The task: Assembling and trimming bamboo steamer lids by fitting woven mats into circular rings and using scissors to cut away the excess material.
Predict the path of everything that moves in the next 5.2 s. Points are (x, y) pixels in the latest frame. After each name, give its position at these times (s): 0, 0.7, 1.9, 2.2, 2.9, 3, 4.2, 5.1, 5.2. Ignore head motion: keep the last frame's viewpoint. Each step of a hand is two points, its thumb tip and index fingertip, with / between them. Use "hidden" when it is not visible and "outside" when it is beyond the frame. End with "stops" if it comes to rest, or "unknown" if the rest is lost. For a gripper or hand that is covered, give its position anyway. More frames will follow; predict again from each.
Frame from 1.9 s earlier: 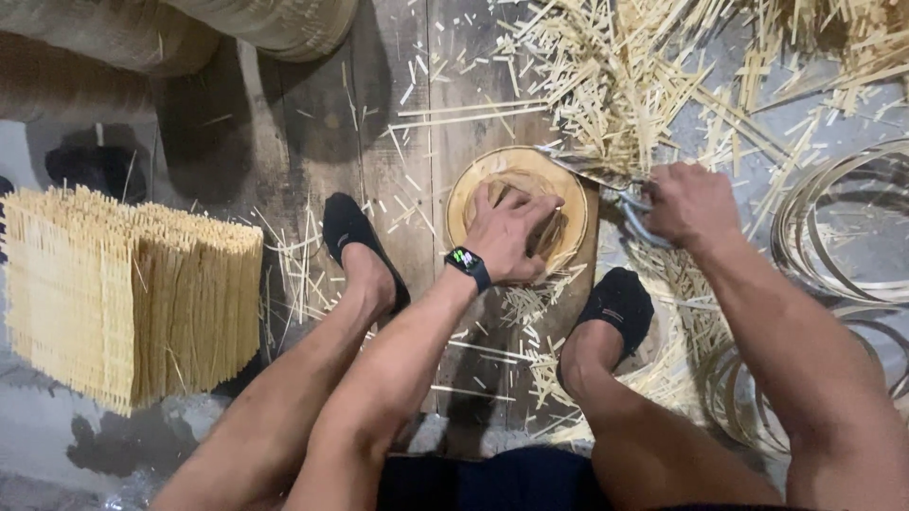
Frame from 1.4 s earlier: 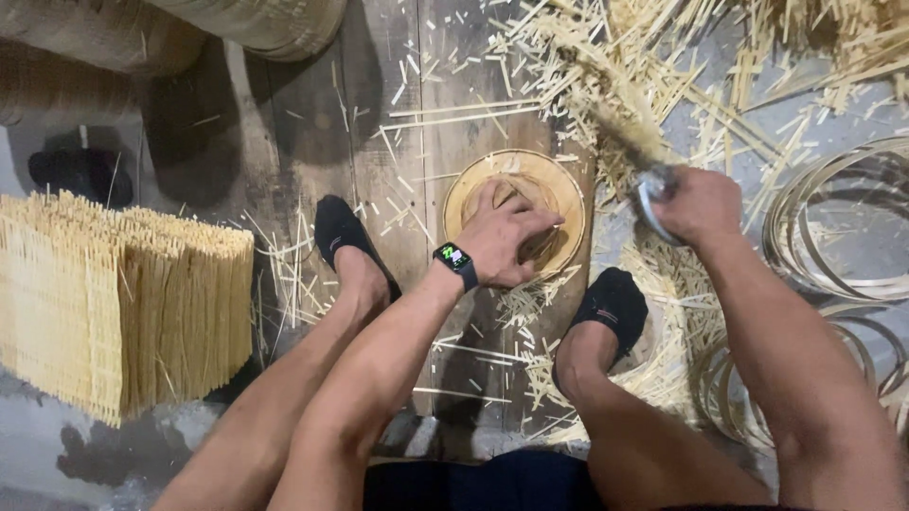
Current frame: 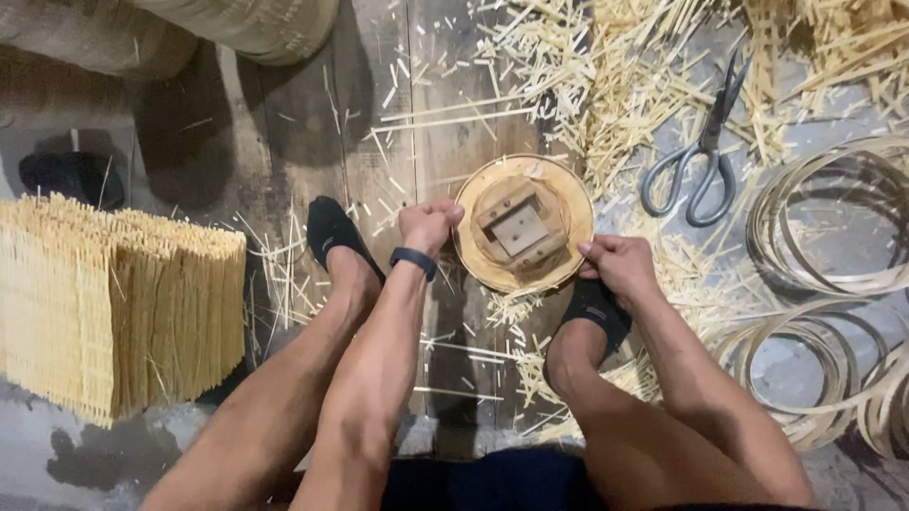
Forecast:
round wooden mold: (521, 224) (526, 204) (661, 194) (658, 194) (659, 199) (660, 199) (588, 170) (536, 172) (539, 175)
round woven bamboo lid: (523, 226) (526, 208) (476, 194) (497, 154) outside outside outside hidden hidden
left hand: (461, 210)/(455, 207) (484, 247)/(472, 226) (491, 189)/(471, 159) (496, 242)/(509, 212) outside outside (514, 152)/(497, 132) (121, 339)/(106, 324) (89, 323)/(102, 337)
right hand: (582, 246)/(578, 247) (576, 242)/(574, 249) (631, 209)/(693, 163) (626, 213)/(682, 173) (627, 216)/(682, 170) (629, 215)/(683, 169) (672, 165)/(635, 160) (587, 203)/(574, 217) (587, 207)/(574, 219)

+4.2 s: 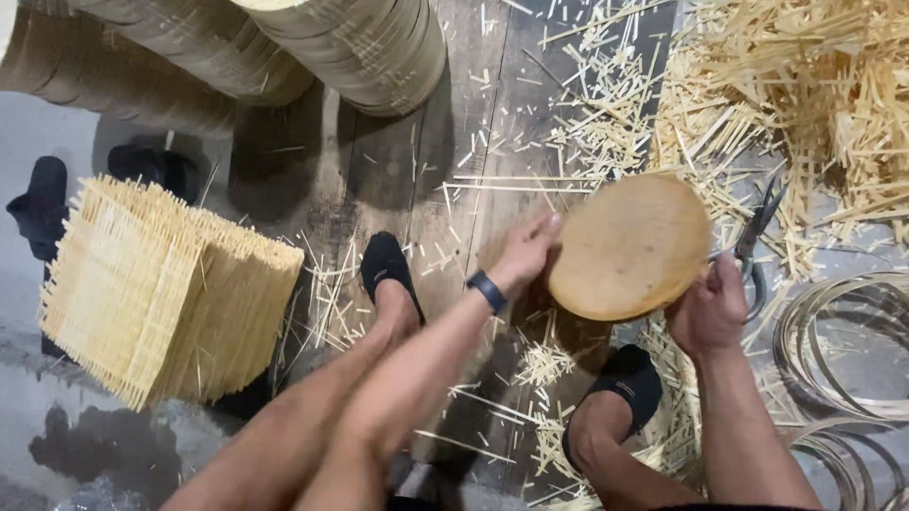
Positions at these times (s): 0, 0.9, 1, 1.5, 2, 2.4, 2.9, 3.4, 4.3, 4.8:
round wooden mold: (629, 247) (574, 240) (577, 243) (630, 236) hidden hidden hidden hidden hidden hidden
square woven bamboo mat: hidden (105, 275) (103, 267) (487, 263) (577, 247) (587, 250) (588, 246) (588, 243) (592, 254) (583, 253)
left hand: (562, 219)/(547, 199) (158, 318)/(148, 301) (134, 297)/(140, 313) (493, 302)/(507, 282) (589, 232)/(626, 207) (580, 252)/(664, 197) (575, 262)/(663, 209) (575, 257)/(657, 218) (576, 257)/(665, 216) (498, 247)/(493, 239)
right hand: (712, 256)/(677, 246) (618, 277)/(603, 287) (619, 280)/(603, 289) (679, 271)/(658, 267) (642, 278)/(655, 262) (642, 278)/(658, 263) (641, 281)/(655, 273) (641, 277)/(653, 267) (646, 280)/(662, 259) (642, 271)/(651, 268)

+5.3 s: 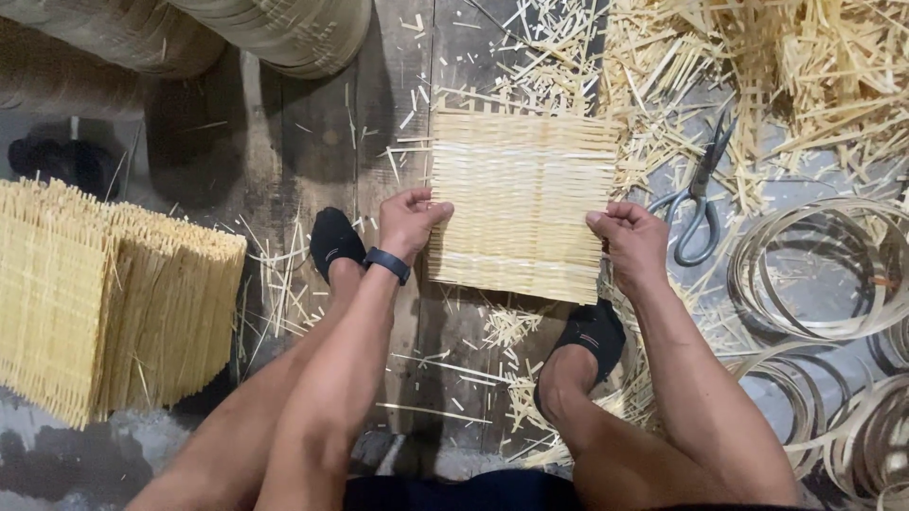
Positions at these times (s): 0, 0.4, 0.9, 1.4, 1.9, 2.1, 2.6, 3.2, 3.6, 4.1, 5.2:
thin bamboo ring: hidden hidden hidden hidden hidden (789, 274) (833, 263) (626, 209) (587, 167) (562, 183) (523, 193)
bundle of bamboo rings: (821, 270) (821, 270) (821, 270) outside (867, 192) (854, 195) stops
left hand: (450, 207)/(436, 193) (503, 277)/(532, 231) (506, 280)/(535, 234) (512, 279)/(534, 234) (507, 276)/(527, 233) (506, 276)/(525, 235) (551, 252)/(557, 208) (504, 144)/(511, 180) (437, 145)/(455, 181) (467, 139)/(462, 173) (443, 183)/(438, 174)
right hand: (591, 217)/(601, 214) (593, 215)/(604, 211) (726, 248)/(756, 240) outside (786, 253)/(820, 260) (728, 271)/(743, 271) (784, 290)/(784, 283) (787, 128)/(758, 191) (754, 162)/(685, 195) (707, 151)/(659, 197) (606, 198)/(614, 181)

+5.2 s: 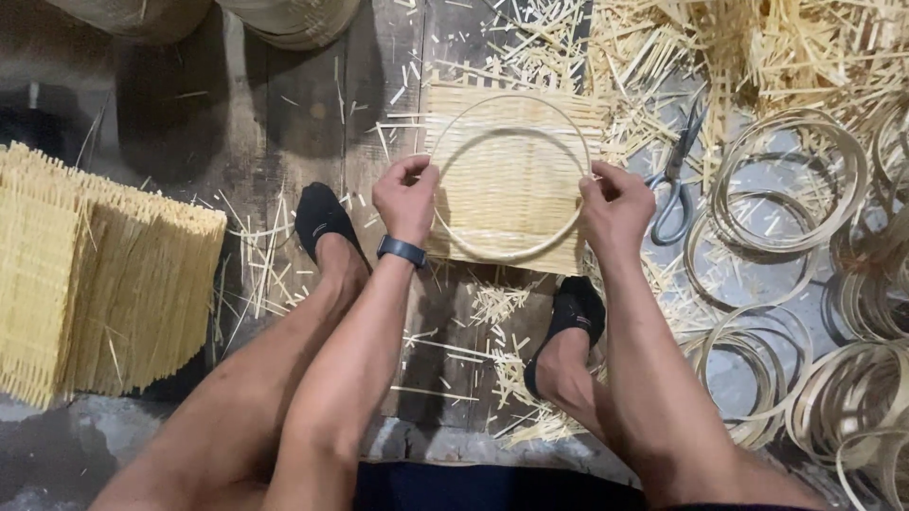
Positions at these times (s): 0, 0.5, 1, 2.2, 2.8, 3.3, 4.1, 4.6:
square woven bamboo mat: (511, 175) (511, 175) (511, 175) (511, 175) (521, 171) (522, 159) (509, 193) (523, 207)
thin bamboo ring: (510, 176) (510, 188) (505, 187) (510, 191) (520, 191) (515, 179) (506, 198) (514, 206)
left hand: (431, 165)/(425, 156) (438, 184)/(431, 176) (437, 187)/(426, 175) (438, 184)/(434, 169) (480, 138)/(474, 120) (508, 114)/(507, 113) (505, 120)/(496, 129) (502, 242)/(514, 226)
right hand: (588, 181)/(594, 165) (584, 185)/(588, 173) (575, 184)/(584, 176) (582, 190)/(585, 187) (480, 254)/(506, 185) (477, 239)/(485, 195) (657, 115)/(638, 129) (673, 262)/(676, 260)

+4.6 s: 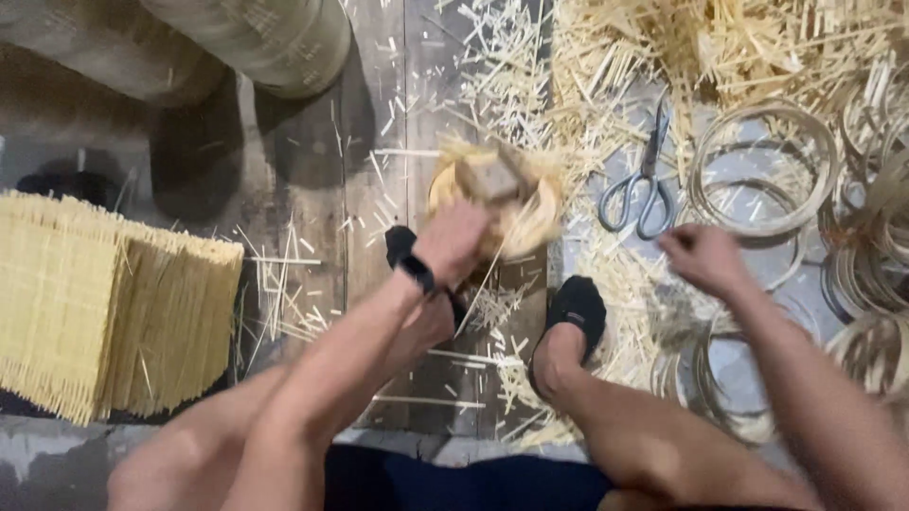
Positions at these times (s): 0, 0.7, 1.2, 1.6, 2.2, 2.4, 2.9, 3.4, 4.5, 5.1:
blue-handled scissors: (648, 172) (633, 201) (563, 200) (557, 195) (571, 193) (564, 186) (565, 197) (573, 195) (558, 196) (572, 196)
round wooden mold: (496, 196) (494, 194) (491, 213) (495, 219) (490, 214) (496, 209) (494, 216) (490, 215) (498, 220) (488, 213)
square woven bamboo mat: (494, 199) (489, 193) (487, 211) (492, 219) (488, 211) (492, 207) (491, 214) (490, 215) (498, 219) (488, 213)
thin bamboo ring: (494, 202) (492, 197) (490, 214) (494, 221) (489, 216) (495, 212) (493, 217) (490, 217) (498, 221) (488, 214)
left hand: (486, 236)/(496, 221) (512, 227)/(469, 155) (517, 236)/(485, 169) (517, 245)/(501, 175) (522, 229)/(456, 179) (518, 226)/(472, 171) (511, 241)/(477, 175) (490, 252)/(506, 179) (508, 261)/(492, 182) (520, 255)/(488, 175)
right hand: (659, 244)/(665, 243) (613, 247)/(627, 239) (573, 235)/(608, 215) (579, 216)/(606, 204) (593, 209)/(613, 204) (568, 219)/(605, 203) (583, 213)/(608, 207) (592, 222)/(612, 218) (571, 218)/(610, 207) (599, 216)/(613, 220)

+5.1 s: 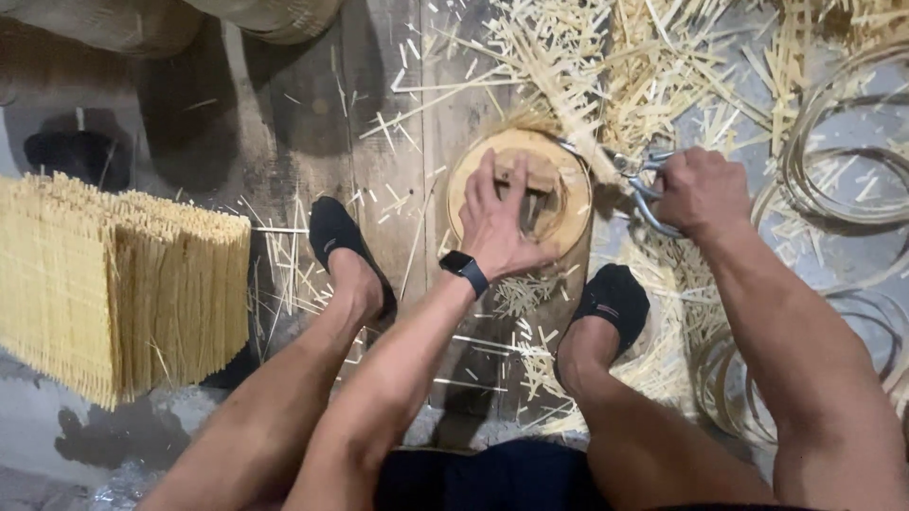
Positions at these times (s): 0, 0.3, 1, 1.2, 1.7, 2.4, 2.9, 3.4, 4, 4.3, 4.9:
blue-handled scissors: (625, 170) (602, 167) (607, 203) (624, 210) (625, 185) (608, 184) (705, 158) (689, 159) stops
round wooden mold: (518, 199) (520, 198) (513, 203) (514, 204) (519, 213) (523, 227) (525, 227) (531, 233) (529, 240) (528, 217) (542, 203)
square woven bamboo mat: (518, 200) (520, 199) (513, 205) (514, 206) (519, 214) (523, 229) (525, 227) (531, 233) (529, 240) (531, 222) (536, 203)
thin bamboo ring: (518, 200) (520, 199) (513, 205) (514, 206) (519, 214) (523, 229) (525, 227) (531, 233) (529, 240) (531, 222) (536, 203)
left hand: (556, 249)/(519, 153) (541, 238)/(527, 155) (562, 222)/(475, 167) (557, 223)/(477, 168) (526, 261)/(548, 184) (514, 251)/(562, 229) (538, 193)/(520, 137) (536, 161)/(526, 155) (471, 216)/(470, 216) (456, 223)/(467, 214) (479, 235)/(483, 214)
right hand: (659, 194)/(677, 198) (622, 187)/(663, 163) (609, 233)/(653, 219) (621, 230)/(656, 241) (655, 206)/(681, 201) (627, 211)/(667, 179) (670, 198)/(748, 187) (590, 212)/(595, 216) (593, 250)/(591, 247) (601, 242)/(586, 241) (579, 228)/(615, 206)

